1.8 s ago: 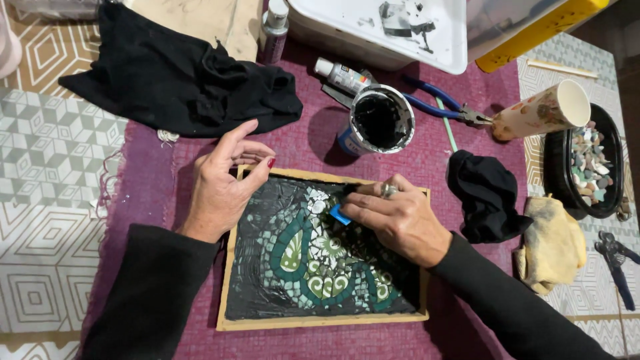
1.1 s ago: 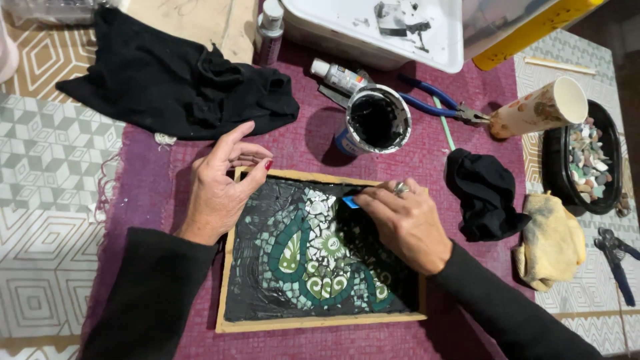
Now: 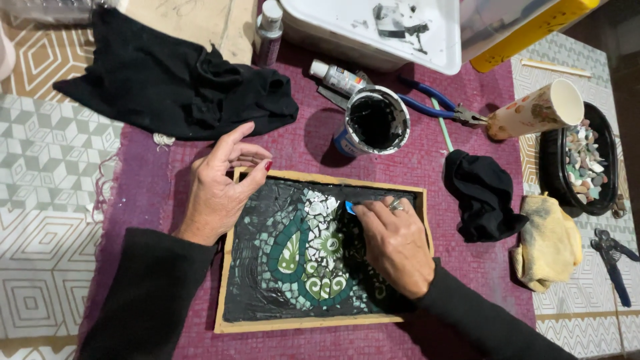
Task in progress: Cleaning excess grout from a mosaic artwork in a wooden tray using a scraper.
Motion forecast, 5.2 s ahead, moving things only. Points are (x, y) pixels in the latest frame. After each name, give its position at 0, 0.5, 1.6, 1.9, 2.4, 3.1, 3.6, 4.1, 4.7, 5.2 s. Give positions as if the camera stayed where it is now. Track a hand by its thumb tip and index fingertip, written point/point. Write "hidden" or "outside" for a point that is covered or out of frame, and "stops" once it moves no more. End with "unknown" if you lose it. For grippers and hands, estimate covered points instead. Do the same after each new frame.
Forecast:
small blue scraper: (351, 208) (357, 210) (360, 203) (342, 219) (347, 223) (343, 225) (358, 256) (359, 217) (361, 242) (366, 260)
right hand: (364, 223)/(355, 206) (371, 220)/(359, 208) (368, 216)/(357, 205) (357, 226)/(344, 219) (367, 226)/(351, 223) (365, 217)/(343, 219) (375, 268)/(364, 249) (382, 227)/(367, 213) (382, 241)/(364, 238) (383, 272)/(373, 254)

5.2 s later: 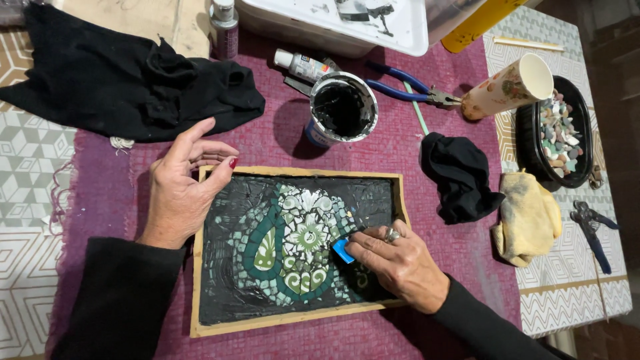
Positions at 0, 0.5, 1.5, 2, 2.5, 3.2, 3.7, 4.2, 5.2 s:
small blue scraper: (343, 250) (349, 266) (399, 192) (370, 119) (365, 140) (416, 130) (435, 213) (340, 254) (357, 267)
left hand: (231, 166)/(213, 124) (232, 166)/(213, 124) (277, 166)/(261, 94) (333, 147)/(312, 43) (336, 142)/(323, 39) (331, 141)/(318, 33) (234, 149)/(239, 93) (208, 156)/(184, 113) (215, 161)/(195, 121)
right hand: (361, 260)/(350, 243) (368, 285)/(356, 258) (414, 201)/(409, 171) (384, 119)/(377, 123) (385, 153)/(374, 158) (435, 136)/(424, 145) (446, 228)/(452, 200) (357, 264)/(346, 251) (372, 282)/(359, 268)

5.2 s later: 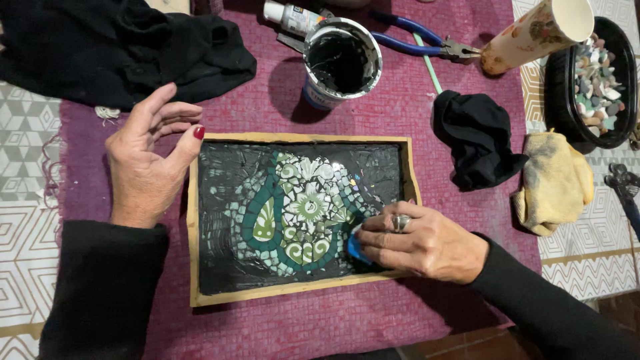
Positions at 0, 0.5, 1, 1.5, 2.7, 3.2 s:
small blue scraper: (358, 246) (349, 250) (299, 191) (267, 178) (286, 172) (287, 174)
left hand: (201, 134)/(174, 88) (199, 134)/(172, 89) (196, 129)/(170, 87) (200, 133)/(177, 91) (203, 139)/(201, 106) (203, 140)/(200, 105)
right hand: (374, 262)/(360, 247) (374, 273)/(370, 262) (319, 199)/(317, 196) (281, 182)/(284, 181) (304, 170)/(287, 166) (302, 172)/(287, 169)

